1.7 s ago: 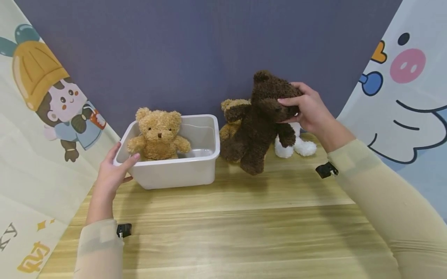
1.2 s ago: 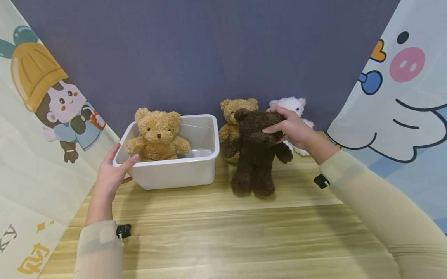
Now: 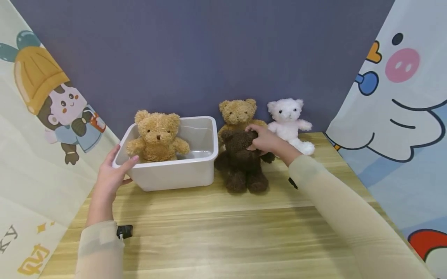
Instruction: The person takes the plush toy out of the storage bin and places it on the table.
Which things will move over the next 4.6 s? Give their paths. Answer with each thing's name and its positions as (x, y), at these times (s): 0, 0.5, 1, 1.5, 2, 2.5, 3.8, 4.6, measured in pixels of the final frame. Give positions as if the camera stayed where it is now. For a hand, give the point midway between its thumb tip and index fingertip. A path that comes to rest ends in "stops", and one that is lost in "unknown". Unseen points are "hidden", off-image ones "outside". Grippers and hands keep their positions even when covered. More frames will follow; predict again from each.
right hand: (249, 139) (250, 138) (251, 135) (249, 126) (246, 108) (225, 97) (163, 105) (153, 120)

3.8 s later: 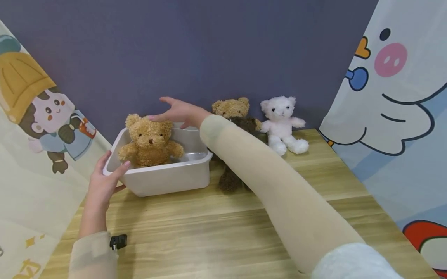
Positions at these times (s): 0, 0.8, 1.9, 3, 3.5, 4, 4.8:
tan teddy bear: (150, 147) (149, 147) (142, 149) (144, 127) (159, 132) (190, 124) (261, 120)
right hand: (153, 107) (143, 123) (137, 134) (159, 121) (187, 139) (233, 138) (304, 124)

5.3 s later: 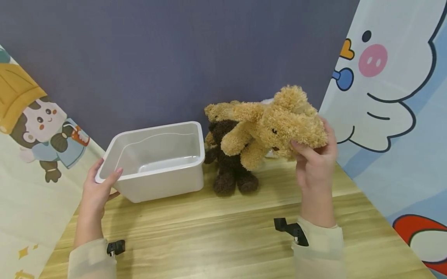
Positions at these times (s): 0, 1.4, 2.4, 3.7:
tan teddy bear: (269, 129) (288, 160) (284, 160) hidden
right hand: (306, 125) (299, 132) (292, 136) unknown

